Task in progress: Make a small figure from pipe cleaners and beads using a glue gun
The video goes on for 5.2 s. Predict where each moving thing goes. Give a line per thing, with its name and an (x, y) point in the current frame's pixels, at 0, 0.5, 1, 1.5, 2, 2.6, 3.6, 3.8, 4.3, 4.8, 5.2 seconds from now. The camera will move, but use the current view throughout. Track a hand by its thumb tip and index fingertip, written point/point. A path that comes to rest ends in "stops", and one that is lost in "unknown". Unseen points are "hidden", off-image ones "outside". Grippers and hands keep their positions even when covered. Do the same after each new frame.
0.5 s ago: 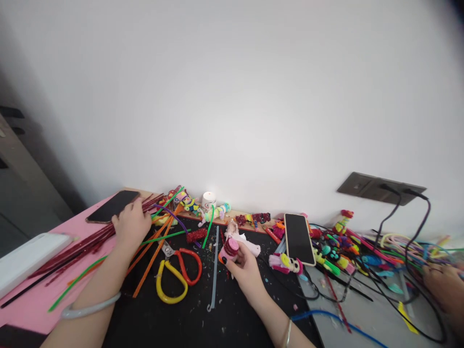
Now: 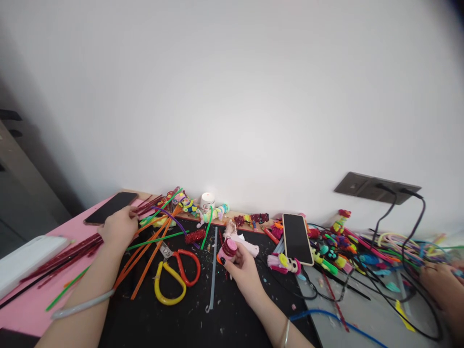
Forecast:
pink, orange and dark red pipe cleaner figure: (228, 250) (228, 250) (228, 251) (228, 251) (229, 250) (228, 250) (214, 271) (206, 274) (210, 256) (209, 262) (207, 260)
long dark red pipe cleaner: hidden hidden (109, 227) (116, 221) (113, 224) (117, 225) (139, 214) (154, 221) (169, 223) (156, 218) (154, 220)
left hand: (135, 214)/(137, 210) (138, 214)/(137, 213) (137, 206)/(136, 208) (137, 204)/(136, 203) (138, 213)/(140, 208) (141, 213)/(137, 214) (164, 203)/(164, 206) (179, 210)/(181, 212) (190, 218)/(193, 218) (178, 210)/(183, 198) (206, 231)/(212, 228)
right hand: (221, 261)/(222, 248) (221, 261)/(222, 247) (222, 261)/(223, 246) (222, 261)/(222, 247) (221, 259)/(222, 247) (221, 261)/(222, 250) (216, 283)/(207, 263) (212, 286)/(204, 269) (228, 257)/(224, 245) (216, 272)/(211, 266) (214, 276)/(207, 268)

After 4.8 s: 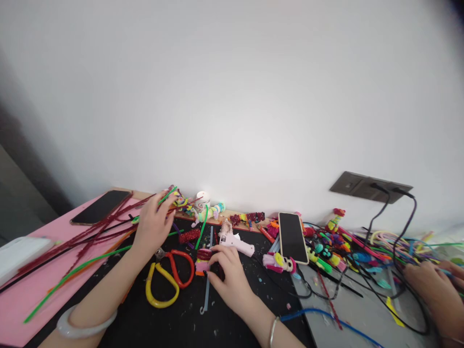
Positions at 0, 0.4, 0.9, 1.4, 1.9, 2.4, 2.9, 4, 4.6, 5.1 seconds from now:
long dark red pipe cleaner: (148, 217) (146, 219) (147, 219) (147, 217) (161, 218) (169, 212) (178, 213) (204, 259) (202, 269) (203, 275)
long dark red pipe cleaner: hidden hidden hidden hidden hidden hidden hidden (139, 198) (140, 207) (140, 207)
left hand: (172, 209)/(177, 197) (201, 230)/(207, 227) (169, 207)/(170, 197) (169, 209)/(172, 207) (178, 215)/(184, 214) (166, 211)/(175, 208) (177, 215)/(188, 208) (142, 200)/(140, 192) (210, 249)/(209, 252) (218, 265)/(202, 277)
right hand: (211, 273)/(205, 267) (208, 276)/(201, 268) (211, 276)/(201, 255) (220, 261)/(214, 247) (195, 225)/(189, 218) (215, 211)/(216, 219) (222, 209)/(222, 218) (256, 216)/(260, 224) (235, 233)/(237, 244) (228, 237)/(233, 250)

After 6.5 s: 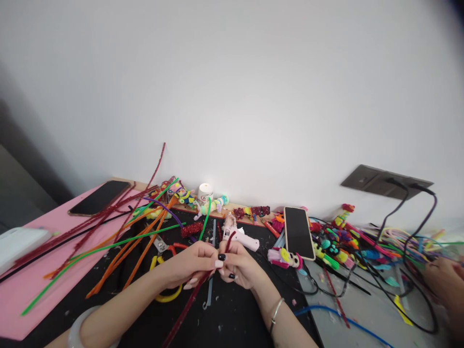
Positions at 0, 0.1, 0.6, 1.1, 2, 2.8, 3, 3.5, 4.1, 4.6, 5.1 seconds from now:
long dark red pipe cleaner: (202, 282) (201, 282) (199, 286) (202, 285) (208, 279) (213, 283) (211, 286) (212, 291) (220, 291) (216, 293) (226, 294)
left hand: (228, 260)/(210, 274) (228, 262)/(208, 272) (226, 263)/(205, 266) (224, 262)/(205, 266) (229, 248)/(212, 264) (233, 255)/(222, 269) (235, 261)/(221, 273) (232, 281)/(213, 287) (224, 317)/(208, 315) outside outside/(231, 323)
right hand: (219, 257)/(224, 258) (218, 259)/(223, 259) (225, 261)/(230, 264) (220, 257)/(232, 262) (220, 259)/(220, 250) (226, 252)/(229, 254) (224, 247)/(227, 253) (225, 243)/(224, 251) (219, 245)/(221, 256) (219, 239)/(225, 256) (234, 227)/(235, 243)

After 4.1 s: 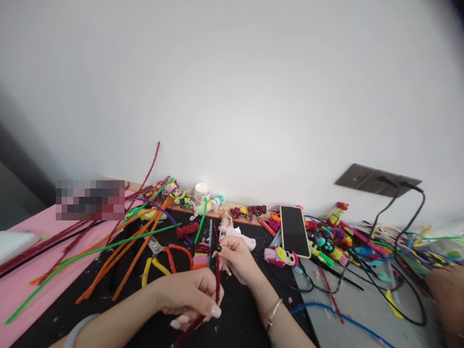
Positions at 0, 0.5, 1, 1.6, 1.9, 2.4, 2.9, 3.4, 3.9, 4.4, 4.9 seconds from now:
long dark red pipe cleaner: (218, 292) (213, 295) (223, 296) (224, 296) (210, 280) (271, 280) (264, 271) (268, 272) (272, 271) (243, 224) (247, 225)
left hand: (222, 319)/(205, 317) outside outside/(228, 325) (228, 259)/(220, 286) (214, 235)/(208, 245) (217, 230)/(209, 241) (212, 227)/(203, 238) (210, 233)/(206, 244) (208, 237)/(198, 252) (215, 266)/(199, 273) (216, 256)/(209, 264)
right hand: (216, 246)/(218, 256) (216, 239)/(222, 257) (231, 227)/(232, 243) (210, 248)/(218, 254) (210, 247)/(212, 250) (217, 238)/(223, 255) (212, 243)/(220, 254) (216, 244)/(219, 260) (214, 247)/(219, 264) (220, 244)/(228, 260) (225, 236)/(227, 254)

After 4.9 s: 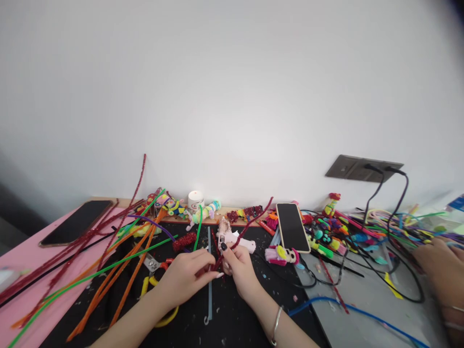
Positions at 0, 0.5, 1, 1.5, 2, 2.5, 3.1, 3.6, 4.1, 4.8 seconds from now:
long dark red pipe cleaner: (244, 229) (250, 237) (264, 251) (266, 260) (263, 255) (262, 254) (262, 254) (263, 256) (265, 263) (265, 260)
left hand: (217, 264)/(210, 274) (209, 252)/(212, 256) (203, 245)/(211, 246) (203, 239)/(205, 240) (190, 222)/(200, 223) (199, 229)/(196, 238) (210, 238)/(210, 242) (204, 245)/(210, 250) (209, 238)/(207, 246) (209, 242)/(209, 245)
right hand: (223, 244)/(227, 261) (223, 243)/(227, 261) (221, 242)/(222, 256) (219, 246)/(214, 258) (222, 242)/(218, 253) (221, 243)/(218, 254) (221, 243)/(218, 255) (220, 244)/(218, 256) (219, 246)/(214, 259) (221, 242)/(217, 255)

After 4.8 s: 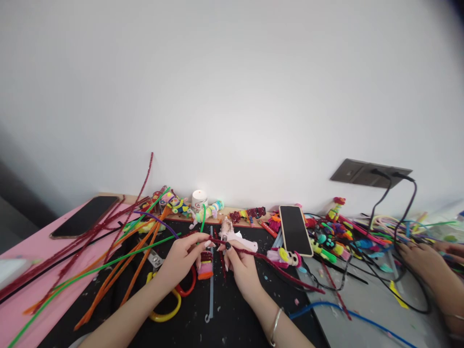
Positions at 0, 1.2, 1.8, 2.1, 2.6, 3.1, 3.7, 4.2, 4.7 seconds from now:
long dark red pipe cleaner: (267, 261) (247, 257) (250, 262) (262, 263) (242, 213) (254, 255) (232, 287) (238, 291) (249, 298)
pale pink glue gun: (236, 240) (232, 238) (245, 226) (244, 226) (245, 230) (245, 228) (244, 226) (232, 234) (243, 231)
left hand: (212, 241)/(212, 243) (201, 226)/(197, 230) (200, 229)/(196, 232) (192, 231)/(192, 228) (183, 228)/(190, 219) (187, 227)/(189, 222) (195, 230)/(192, 231) (216, 247)/(207, 256) (211, 239)/(213, 240)
right hand: (224, 241)/(219, 254) (238, 250)/(234, 231) (240, 234)/(238, 227) stops

